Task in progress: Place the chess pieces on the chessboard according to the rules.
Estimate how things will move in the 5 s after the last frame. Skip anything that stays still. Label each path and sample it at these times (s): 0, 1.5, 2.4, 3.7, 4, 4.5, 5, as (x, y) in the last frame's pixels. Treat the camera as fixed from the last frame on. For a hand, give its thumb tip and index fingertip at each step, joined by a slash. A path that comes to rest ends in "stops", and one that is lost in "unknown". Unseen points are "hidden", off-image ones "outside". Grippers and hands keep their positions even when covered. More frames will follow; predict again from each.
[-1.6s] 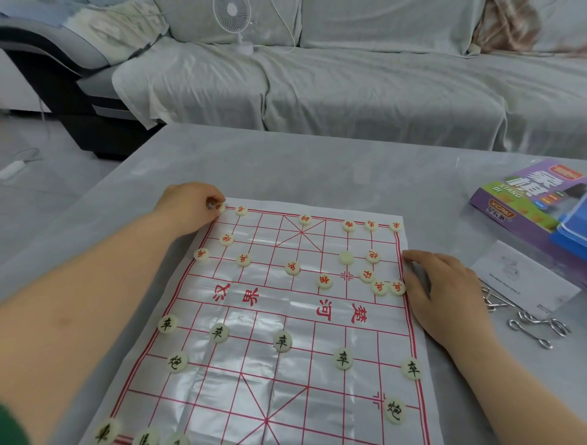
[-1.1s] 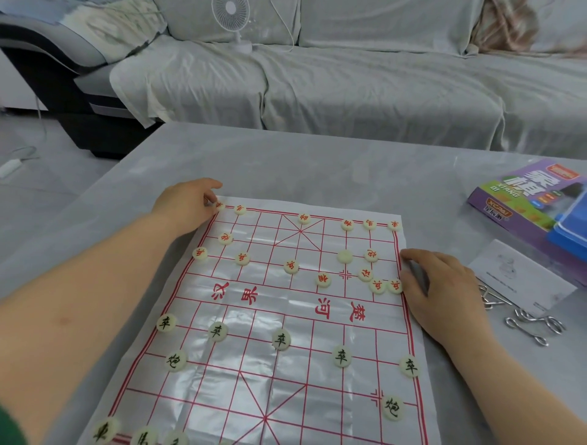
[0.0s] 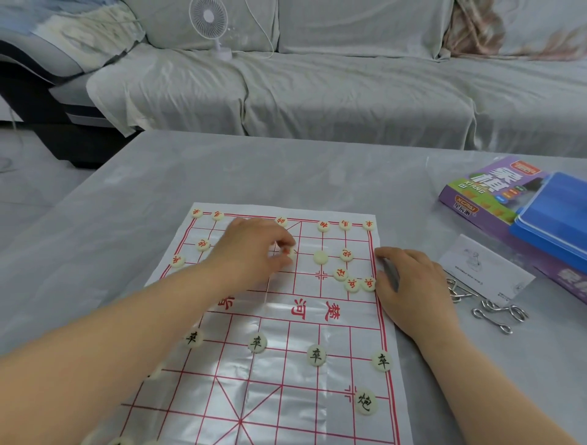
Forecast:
round chess piece with red elephant character: (289, 253) (237, 217) stops
round chess piece with red advisor character: (320, 257) (320, 257) (311, 249) (256, 218) stops
round chess piece with red advisor character: (340, 273) (340, 273) (340, 273) (340, 273) (340, 273) (341, 272) (323, 275)
left hand: (296, 248)/(300, 235) (283, 265)/(284, 241) (310, 230)/(313, 235) (259, 214)/(264, 181) (260, 213)/(265, 191) (348, 270)/(359, 250) (345, 284)/(328, 262)

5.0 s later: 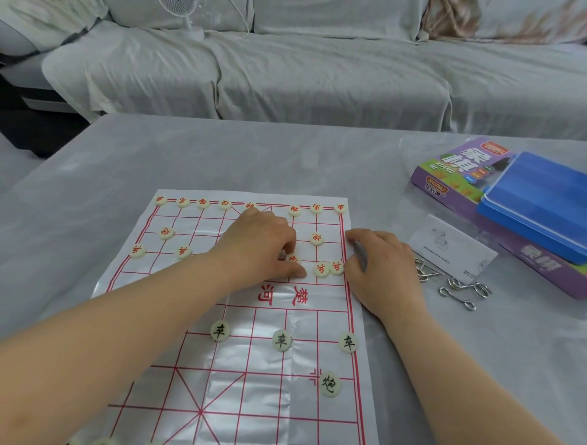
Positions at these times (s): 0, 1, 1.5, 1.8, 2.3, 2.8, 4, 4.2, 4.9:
round chess piece with red advisor character: (293, 260) (274, 207) stops
round chess piece with red soldier character: (321, 269) (321, 269) (321, 269) (321, 269) (321, 267) (289, 256) hidden hidden (291, 257)
left hand: (314, 268)/(298, 246) (281, 202)/(273, 191) (300, 204)/(297, 192) (299, 200)/(295, 184) (335, 268)/(328, 244) (302, 256)/(298, 240) (345, 250)/(341, 220) (317, 240)/(318, 211) (166, 278)/(177, 272)
right hand: (349, 248)/(343, 222) (345, 246)/(342, 221) (348, 247)/(342, 223) (355, 247)/(343, 223) (362, 247)/(345, 222) (358, 247)/(344, 223) (363, 248)/(346, 224) (361, 244)/(346, 223) (337, 255)/(338, 240)

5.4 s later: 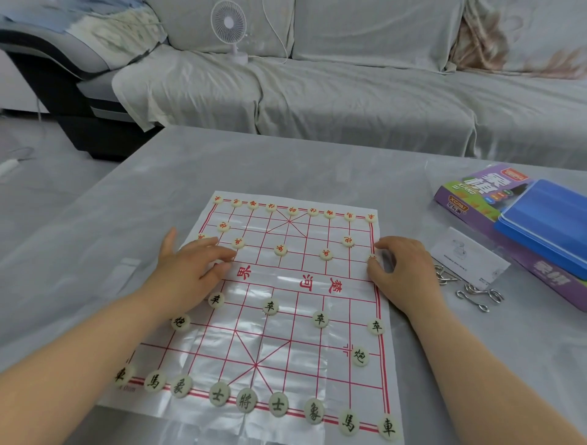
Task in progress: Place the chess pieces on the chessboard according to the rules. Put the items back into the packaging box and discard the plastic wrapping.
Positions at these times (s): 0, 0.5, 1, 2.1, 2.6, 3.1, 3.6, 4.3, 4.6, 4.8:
blue plastic case with clear lid: (550, 225) (550, 225) (550, 225) (547, 222) (549, 225) outside outside outside outside outside
left hand: (227, 248)/(240, 240) (280, 298)/(298, 280) (500, 353)/(495, 310) (471, 353)/(467, 327) (471, 355)/(460, 331) (492, 327)/(485, 324) outside outside outside outside
right hand: (369, 253)/(371, 239) (472, 290)/(468, 276) outside outside outside outside outside outside outside outside

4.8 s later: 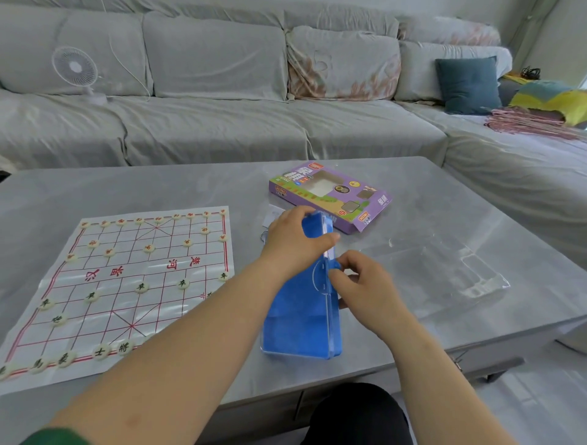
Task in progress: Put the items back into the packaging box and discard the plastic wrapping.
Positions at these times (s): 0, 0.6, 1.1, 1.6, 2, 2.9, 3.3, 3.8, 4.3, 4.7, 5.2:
blue plastic case with clear lid: (304, 290) (312, 297) (312, 304) (301, 295) stops
looped metal wire puzzle pieces: (291, 242) (291, 242) (291, 242) (283, 240) (283, 241) (282, 257) stops
metal ring puzzle: (269, 236) (269, 236) (269, 236) (269, 236) (269, 236) (260, 233) (275, 243) (297, 257) stops
white folded instruction leaflet: (273, 216) (273, 216) (273, 216) (273, 216) (273, 216) (273, 216) (273, 216) (273, 216) (282, 218) (295, 201) (295, 293)
left hand: (334, 231)/(315, 208) (265, 219)/(259, 210) (210, 243)/(211, 234) (204, 243)/(207, 226) (199, 240)/(201, 224) (196, 244)/(200, 227) (194, 246)/(197, 228) (193, 244)/(195, 228) (197, 242)/(197, 226) (199, 244)/(192, 228) (210, 242)/(214, 237)
right hand: (329, 267)/(330, 275) (349, 272)/(351, 282) (346, 271)/(348, 257) (282, 241)/(278, 235) (286, 242)/(285, 241) (264, 238)/(253, 230) (279, 233)/(274, 236) (300, 259)/(291, 254) (292, 222)/(298, 214) (311, 208)/(312, 213) (317, 283)/(312, 272)

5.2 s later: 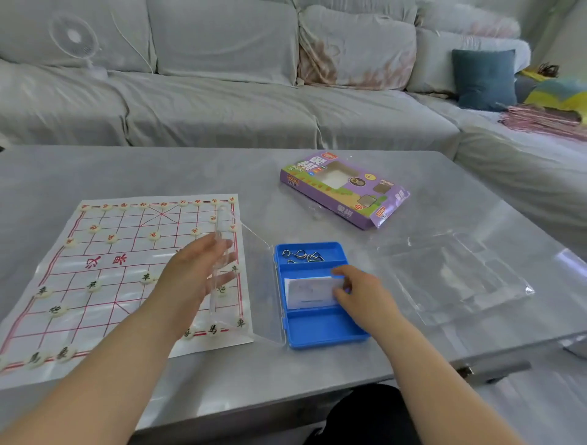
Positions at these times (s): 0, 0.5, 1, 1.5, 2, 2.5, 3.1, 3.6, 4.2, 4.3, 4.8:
blue plastic case with clear lid: (318, 294) (322, 294) (320, 292) (317, 292) (315, 292) (317, 288) (319, 282) (348, 283) (456, 271) (449, 272) (432, 275)
white folded instruction leaflet: (314, 292) (328, 280) stops
left hand: (226, 235)/(229, 229) (316, 283)/(311, 254) (323, 308)/(310, 268) (323, 311)/(291, 257) (323, 311)/(295, 258) (303, 281)/(287, 260) (306, 272)/(299, 253) (333, 267)/(328, 254) (409, 251)/(384, 224) (407, 253)/(383, 224) (399, 257)/(376, 229)
right hand: (335, 282)/(329, 269) (356, 280)/(352, 269) (352, 284)/(352, 265) (352, 289)/(354, 265) (341, 286)/(354, 258) (358, 279)/(347, 270) (354, 272)/(341, 274) (380, 269)/(372, 271) (474, 267)/(527, 262) (467, 267)/(514, 260) (461, 281)/(495, 274)

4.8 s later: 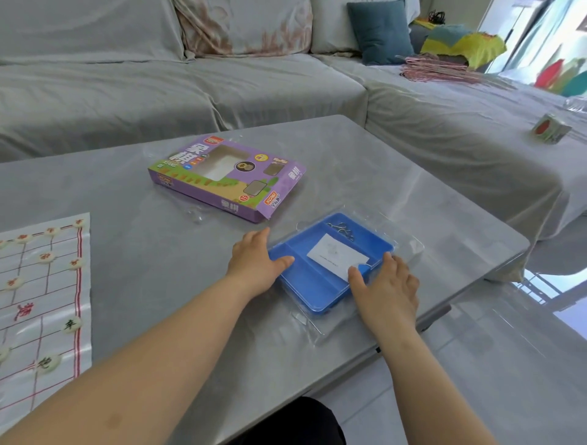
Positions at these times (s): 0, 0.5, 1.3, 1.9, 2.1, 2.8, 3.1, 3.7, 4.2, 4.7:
blue plastic case with clear lid: (330, 260) (322, 274) (303, 262) (332, 270) (354, 258) (363, 262) (363, 262) (330, 326) (332, 319) (333, 313)
clear plastic packaging tray: (338, 272) (329, 281) (304, 271) (336, 283) (360, 267) (368, 263) (368, 262) (324, 343) (327, 333) (327, 325)
purple cardboard chess packaging box: (227, 176) (227, 176) (227, 176) (227, 176) (227, 176) (224, 173) (229, 176) (225, 206) (223, 210) (222, 209)
left hand: (289, 250)/(263, 221) (284, 272)/(259, 248) (265, 270)/(254, 268) (305, 298)/(279, 273) (273, 264)/(271, 262) (251, 207)/(257, 178) (248, 208)/(249, 182) (215, 221)/(212, 201) (210, 245)/(212, 225) (208, 266)/(210, 227)
right hand: (355, 263)/(390, 245) (344, 273)/(373, 246) (386, 260)/(394, 257) (341, 295)/(353, 282) (365, 283)/(377, 271) (381, 277)/(390, 272) (382, 279)/(391, 274) (374, 329)/(368, 310) (372, 323)/(367, 312) (371, 317)/(369, 302)

